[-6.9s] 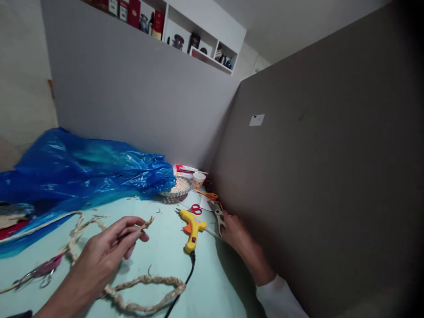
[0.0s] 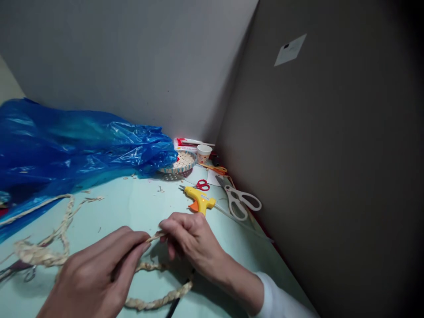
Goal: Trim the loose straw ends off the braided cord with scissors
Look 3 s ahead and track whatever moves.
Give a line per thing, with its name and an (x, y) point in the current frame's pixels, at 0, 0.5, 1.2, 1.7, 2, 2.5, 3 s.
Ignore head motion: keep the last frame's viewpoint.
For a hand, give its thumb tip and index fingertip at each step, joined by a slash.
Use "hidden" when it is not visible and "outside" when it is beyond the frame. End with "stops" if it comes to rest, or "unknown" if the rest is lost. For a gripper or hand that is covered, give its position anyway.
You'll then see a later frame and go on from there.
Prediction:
braided straw cord: (154, 238) (163, 217) (165, 203) (165, 201) (159, 202) (164, 212) (167, 210)
left hand: (145, 247)/(150, 243) (150, 228)/(158, 222) (153, 204)/(161, 203) (157, 199)/(159, 198) (152, 195)/(155, 196) (163, 209)/(163, 209) (166, 206)/(166, 201)
right hand: (158, 221)/(167, 248) (170, 206)/(175, 231) (166, 210)/(165, 232) (167, 211)/(167, 229) (162, 222)/(162, 237) (158, 229)/(162, 245) (162, 225)/(164, 240)

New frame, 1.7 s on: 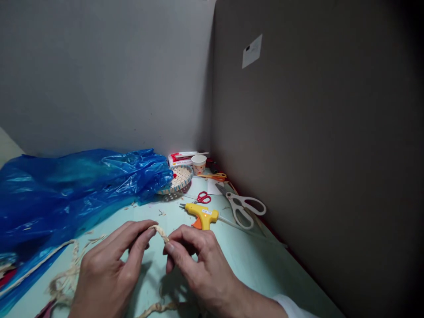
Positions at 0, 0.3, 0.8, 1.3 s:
braided straw cord: (161, 232) (154, 235) (163, 243) (166, 239)
left hand: (152, 232)/(156, 229) (145, 231)/(150, 229) (161, 240)/(164, 237) (164, 236)/(166, 228)
right hand: (164, 244)/(166, 263) (160, 257)/(162, 274) (158, 264)/(164, 282) (163, 257)/(169, 274)

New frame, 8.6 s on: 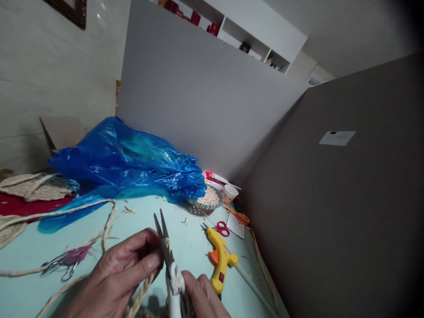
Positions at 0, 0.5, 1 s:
left hand: (174, 254)/(165, 238) (171, 255)/(160, 254) (177, 257)/(167, 249)

